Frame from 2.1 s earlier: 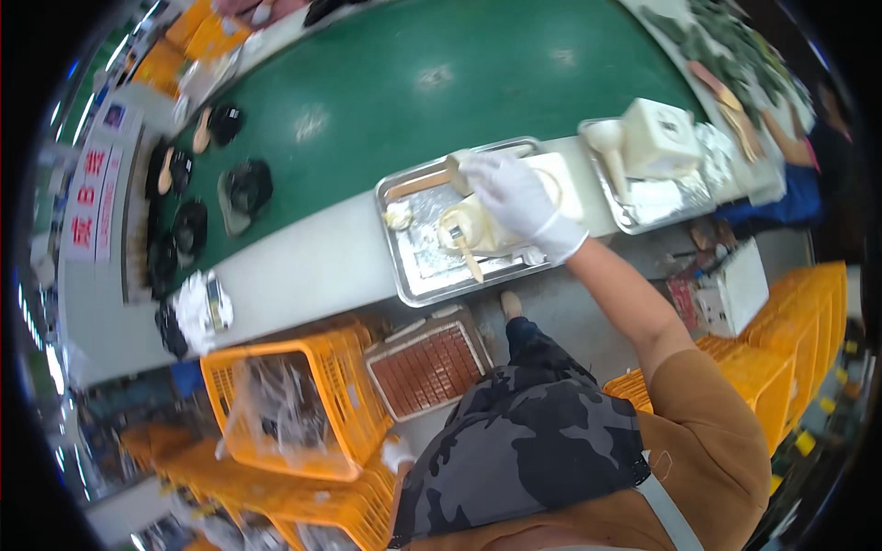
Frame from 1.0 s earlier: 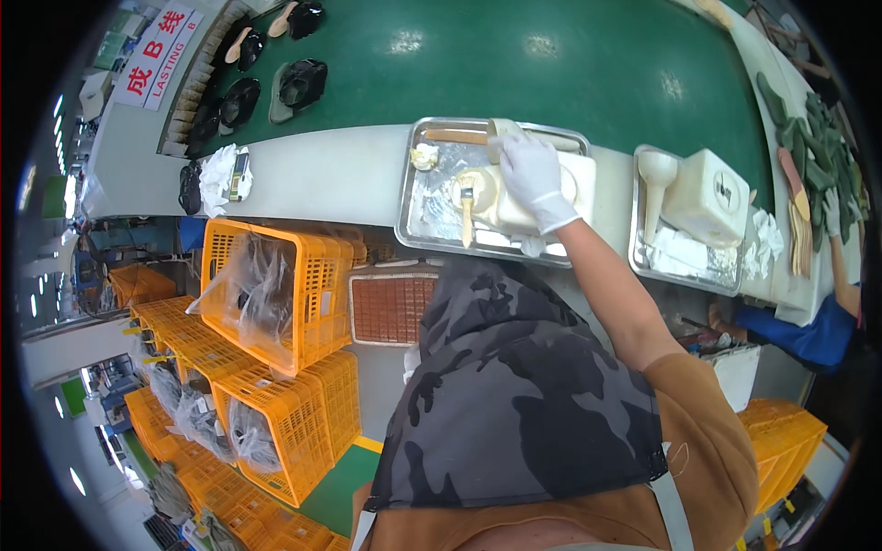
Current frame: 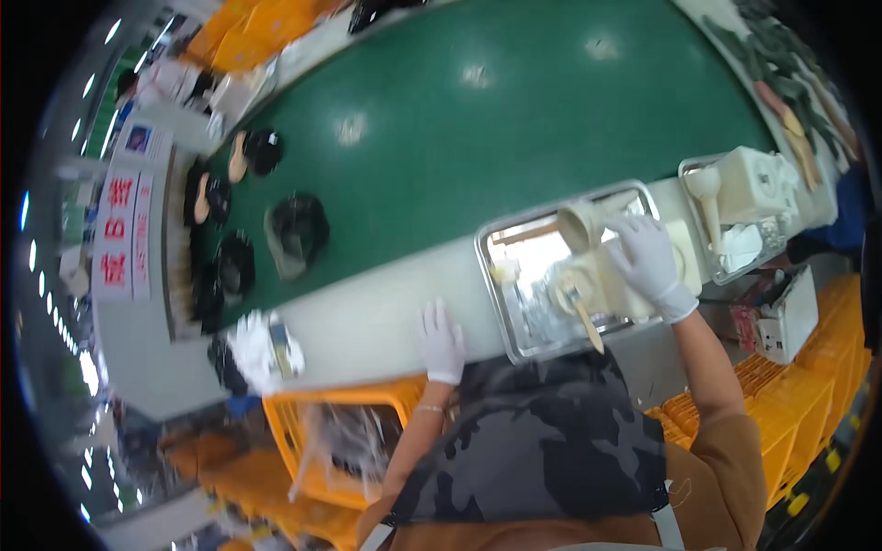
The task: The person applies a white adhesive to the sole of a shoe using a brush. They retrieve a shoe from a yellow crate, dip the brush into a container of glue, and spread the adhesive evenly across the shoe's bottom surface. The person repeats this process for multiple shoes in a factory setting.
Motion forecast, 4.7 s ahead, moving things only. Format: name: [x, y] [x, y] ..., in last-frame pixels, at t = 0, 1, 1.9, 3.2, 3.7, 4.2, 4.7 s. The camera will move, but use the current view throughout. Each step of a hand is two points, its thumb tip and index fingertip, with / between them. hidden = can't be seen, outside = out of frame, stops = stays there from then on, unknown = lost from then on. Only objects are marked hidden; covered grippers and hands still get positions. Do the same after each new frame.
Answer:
crumpled cream-white wad: [504, 271] [504, 271] [504, 271] [531, 333] [547, 252] [546, 292] [554, 339]
left hand: [457, 325]/[441, 302] [455, 316]/[439, 292] [456, 300]/[448, 281] [533, 332]/[535, 315] [545, 252]/[548, 230] [547, 290]/[549, 280] [556, 336]/[557, 323]
right hand: [613, 243]/[612, 226] [618, 227]/[624, 224] [612, 223]/[622, 216] [617, 213]/[623, 212] stops

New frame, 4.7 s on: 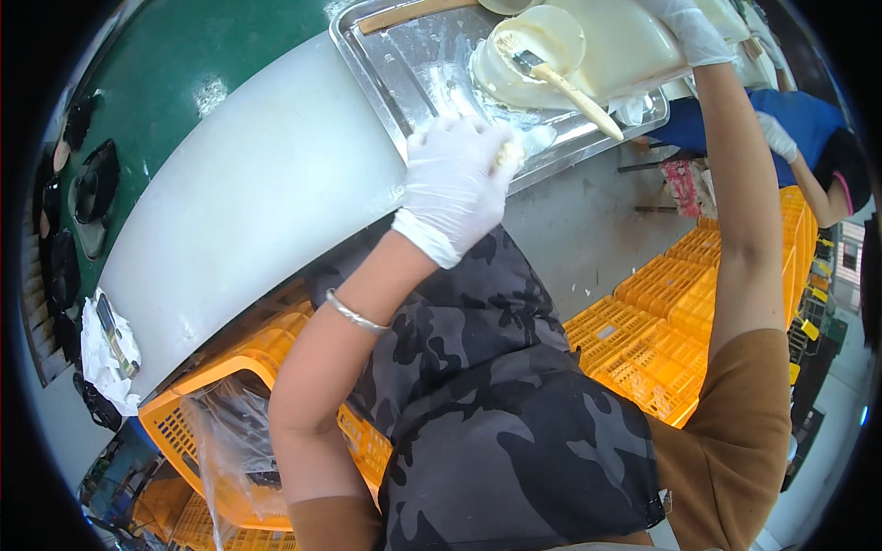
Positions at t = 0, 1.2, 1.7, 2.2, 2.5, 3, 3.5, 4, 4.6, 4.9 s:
crumpled cream-white wad: [509, 156] [427, 24] [453, 67] [477, 175] [388, 55] [415, 101] [421, 82] hidden hidden hidden
left hand: [508, 155]/[504, 133] [424, 15]/[428, 10] [442, 72]/[443, 60] [458, 164]/[461, 147] [384, 61]/[371, 50] [403, 111]/[392, 106] [414, 102]/[407, 90] [412, 91]/[405, 83] [433, 146]/[431, 138] [437, 167]/[438, 156]

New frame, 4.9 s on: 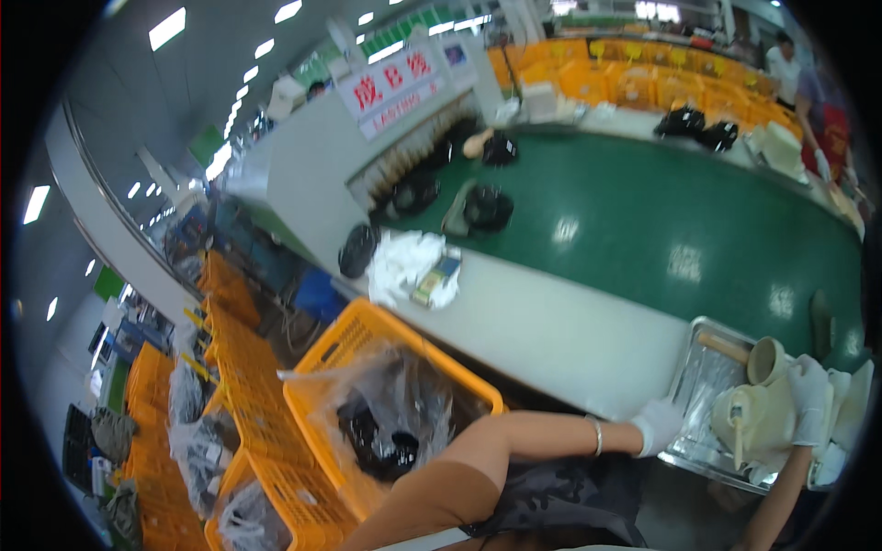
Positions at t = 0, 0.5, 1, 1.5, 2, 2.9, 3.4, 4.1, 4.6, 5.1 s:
crumpled cream-white wad: hidden hidden hidden [680, 392] [672, 423] [700, 448] hidden hidden [718, 447] [703, 418]
left hand: [662, 432]/[667, 427] [662, 430]/[655, 428] [682, 389]/[688, 380] [668, 395]/[680, 379] [655, 424]/[666, 415] [680, 452]/[697, 442] [710, 459]/[717, 456] [667, 427]/[685, 432] [701, 450]/[716, 447] [685, 406]/[703, 404]

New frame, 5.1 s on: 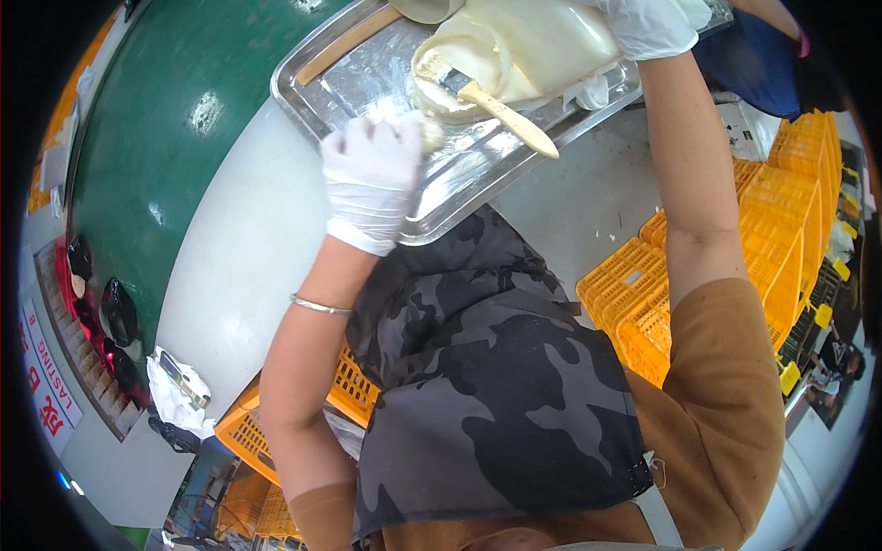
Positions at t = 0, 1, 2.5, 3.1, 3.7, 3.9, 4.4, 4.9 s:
crumpled cream-white wad: [426, 134] [372, 73] stops
left hand: [390, 149]/[407, 119] [353, 105]/[346, 64] [437, 110]/[451, 92] [463, 114]/[467, 98] [459, 118]/[467, 105] [448, 114]/[458, 102] [419, 123]/[434, 97] [426, 115]/[444, 96]

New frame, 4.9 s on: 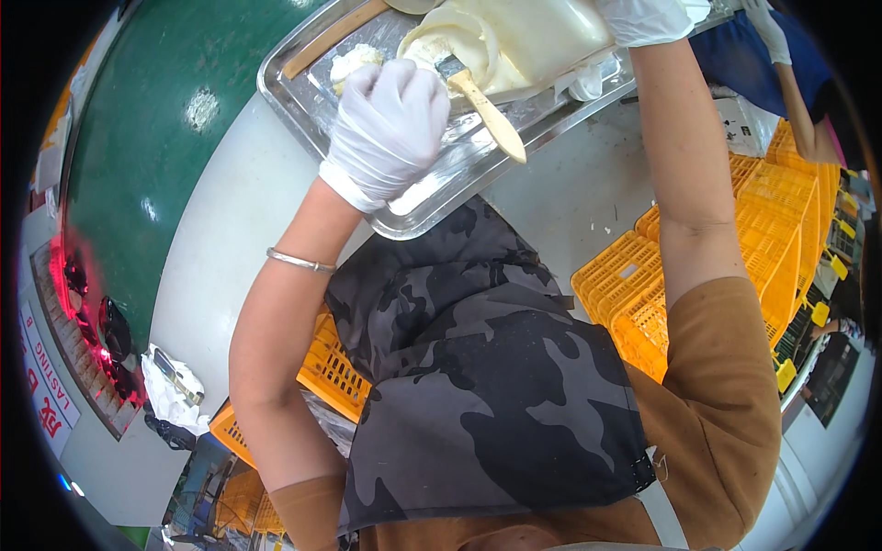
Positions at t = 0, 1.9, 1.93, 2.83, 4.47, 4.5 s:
crumpled cream-white wad: [356, 65] [365, 68] [368, 67] [385, 81] [363, 59] [363, 59]
left hand: [413, 107]/[432, 87] [345, 70]/[334, 69] [347, 69]/[335, 67] [362, 96]/[365, 92] [272, 197]/[289, 192] [271, 206]/[288, 204]

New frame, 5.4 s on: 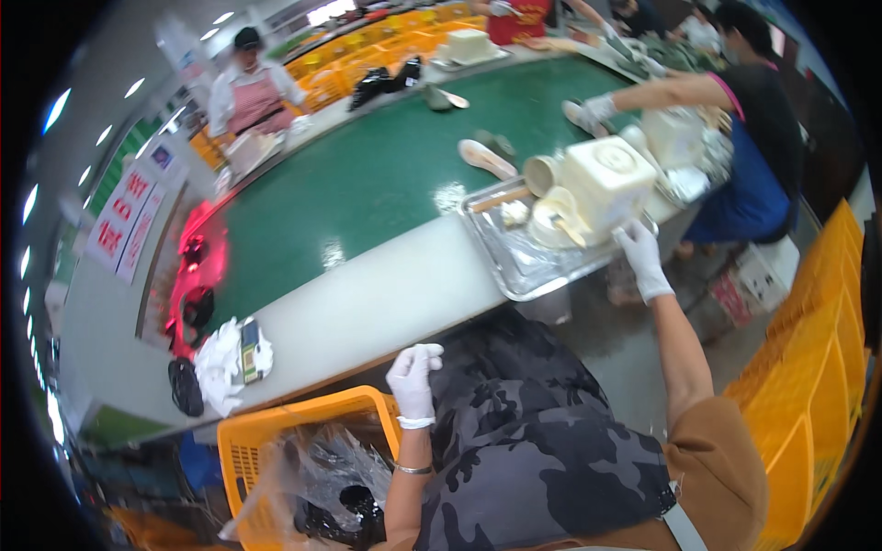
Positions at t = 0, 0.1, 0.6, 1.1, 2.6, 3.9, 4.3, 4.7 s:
small white tissue: [536, 306] [523, 316] [444, 370] [436, 355] [447, 342] [455, 322] [415, 336] [441, 273]
left hand: [422, 347]/[433, 348] [434, 350]/[443, 349] [455, 362]/[456, 352] [449, 360]/[452, 348] [442, 355]/[449, 351] [341, 381]/[410, 328] [349, 391]/[431, 334] [347, 383]/[426, 331]
right hand: [618, 232]/[623, 234] [616, 240]/[619, 244] [442, 374]/[427, 366] [433, 341]/[412, 358] [432, 352]/[419, 347] [458, 294]/[441, 310] [414, 334]/[409, 338] [446, 274]/[435, 286]

